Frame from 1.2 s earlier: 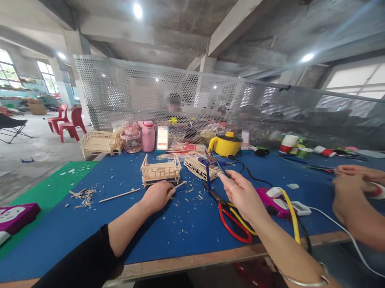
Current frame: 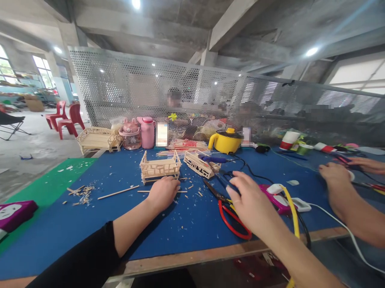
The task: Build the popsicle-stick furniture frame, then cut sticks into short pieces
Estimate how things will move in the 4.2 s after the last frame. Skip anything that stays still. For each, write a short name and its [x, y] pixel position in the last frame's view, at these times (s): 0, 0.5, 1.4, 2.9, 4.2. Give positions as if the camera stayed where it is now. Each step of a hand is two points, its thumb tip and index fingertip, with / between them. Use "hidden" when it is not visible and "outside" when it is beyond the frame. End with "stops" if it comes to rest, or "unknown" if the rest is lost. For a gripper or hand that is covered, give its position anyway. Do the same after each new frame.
blue-handled cutting pliers: [221, 178] [218, 187] [210, 187] [196, 221] [204, 193]
long thin wooden stick: [162, 191] [162, 192] [164, 192] [176, 173] [170, 183]
left hand: [179, 186]/[179, 186] [183, 179]/[183, 180] [166, 189]/[167, 194] [168, 167]/[165, 168] [151, 169]/[168, 166]
right hand: [229, 187]/[226, 185] [212, 196]/[215, 198] [210, 191]/[214, 181] [217, 266]/[187, 226] [210, 213]/[198, 201]

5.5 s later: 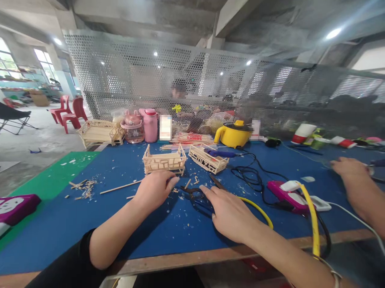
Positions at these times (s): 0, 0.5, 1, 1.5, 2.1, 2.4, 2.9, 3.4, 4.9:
blue-handled cutting pliers: [197, 198] [204, 194] [209, 164] [192, 151] [194, 157] [195, 156] [191, 156] stops
short wooden stick piece: hidden [174, 169] [191, 177] [181, 168] [183, 166] hidden hidden hidden hidden
left hand: [176, 180]/[176, 180] [179, 169]/[178, 174] [191, 179]/[190, 181] [184, 168]/[182, 169] [187, 166]/[183, 167] [174, 149]/[171, 141] [184, 160]/[187, 152] [183, 157]/[185, 151] [178, 163]/[185, 153]
right hand: [217, 210]/[200, 186] [217, 204]/[210, 183] [201, 176]/[200, 167] [185, 161]/[184, 155] [181, 169]/[186, 161] [183, 168]/[188, 161] [183, 168]/[187, 154] stops

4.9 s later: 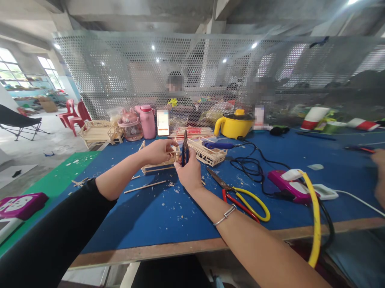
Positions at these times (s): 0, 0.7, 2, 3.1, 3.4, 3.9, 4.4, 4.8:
blue-handled cutting pliers: [185, 150] [183, 152] [192, 179] [188, 187] [187, 192] [211, 173] [190, 179] [191, 182]
left hand: [171, 157]/[179, 147] [164, 160]/[164, 152] [176, 172]/[176, 183] [177, 175]/[177, 189] [178, 175]/[178, 188] [154, 158]/[159, 160] [171, 172]/[172, 155] [172, 174]/[170, 151]
right hand: [178, 163]/[182, 149] [175, 166]/[179, 149] [206, 194]/[191, 171] [199, 199]/[182, 186] [201, 216]/[190, 203] [210, 207]/[193, 183] [186, 182]/[189, 171] [172, 171]/[170, 172]

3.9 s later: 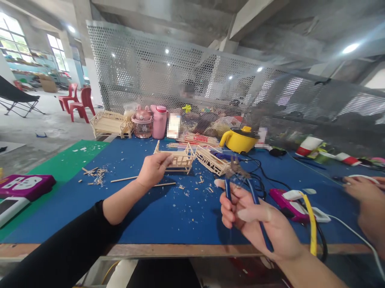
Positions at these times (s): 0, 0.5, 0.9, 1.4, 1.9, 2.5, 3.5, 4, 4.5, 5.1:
blue-handled cutting pliers: [240, 184] [208, 186] [208, 188] [208, 191] stops
short wooden stick piece: [192, 178] [189, 176] [187, 174] [187, 162] [188, 158] [205, 150] [192, 162] [195, 161] stops
popsicle-stick furniture frame with posts: [175, 161] [175, 161] [175, 161] [175, 161] [173, 160] [177, 159] [176, 165] [178, 165] [180, 166] [182, 167]
left hand: [175, 159]/[177, 162] [188, 176]/[189, 160] [188, 178]/[188, 155] [180, 152]/[178, 135] [193, 155]/[196, 141] [183, 156]/[188, 157] [190, 165]/[192, 162] [194, 163]/[191, 163] [199, 161]/[192, 163] [201, 162]/[191, 163]
right hand: [234, 214]/[215, 190] [201, 188]/[202, 177] [189, 175]/[185, 175] [188, 161]/[186, 160] [190, 160]/[188, 158] [208, 150]/[207, 150] [195, 167]/[193, 163] [197, 165]/[198, 164] [200, 166]/[200, 166] [199, 165]/[195, 163]

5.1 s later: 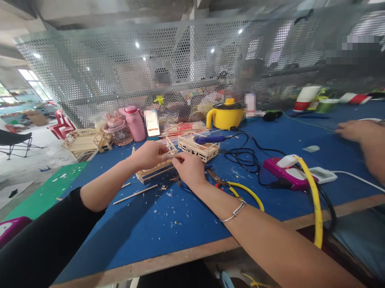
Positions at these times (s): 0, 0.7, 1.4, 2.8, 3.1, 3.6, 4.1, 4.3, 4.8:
blue-handled cutting pliers: [185, 186] [185, 186] [185, 186] hidden hidden [172, 182] [192, 157] [180, 158] [192, 171]
short wooden stick piece: [173, 158] [170, 156] [172, 157] hidden [159, 179] [161, 178] [163, 177] [164, 177] [170, 191]
popsicle-stick furniture frame with posts: [156, 166] [156, 166] [156, 167] [146, 158] stops
left hand: [173, 156]/[167, 159] [169, 161]/[171, 160] [168, 162]/[168, 163] [157, 166]/[155, 178] [157, 178]/[159, 188] [152, 181]/[156, 193] [148, 172]/[158, 179] [157, 179]/[166, 191] [164, 189]/[163, 205]
right hand: [175, 158]/[173, 158] [173, 159]/[172, 159] [174, 159]/[172, 159] [163, 177]/[165, 177] [164, 179]/[169, 181] [175, 188]/[186, 187] [200, 164]/[204, 169] [201, 161]/[208, 175] [209, 157]/[192, 161]

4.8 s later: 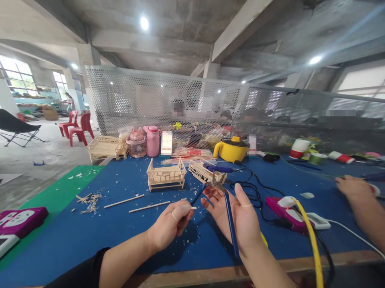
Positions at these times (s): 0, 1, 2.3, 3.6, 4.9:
blue-handled cutting pliers: [217, 194] [214, 190] [192, 204] [191, 203] [202, 196]
short wooden stick piece: [194, 208] [188, 200] [179, 189] stops
left hand: [189, 205]/[187, 219] [183, 195]/[184, 208] [174, 188]/[178, 200] [177, 190]/[178, 202] [177, 188]/[179, 194]
right hand: [228, 185]/[214, 186] [206, 215]/[198, 180] [194, 224]/[180, 196] [186, 207]/[182, 207] [217, 212]/[207, 181]

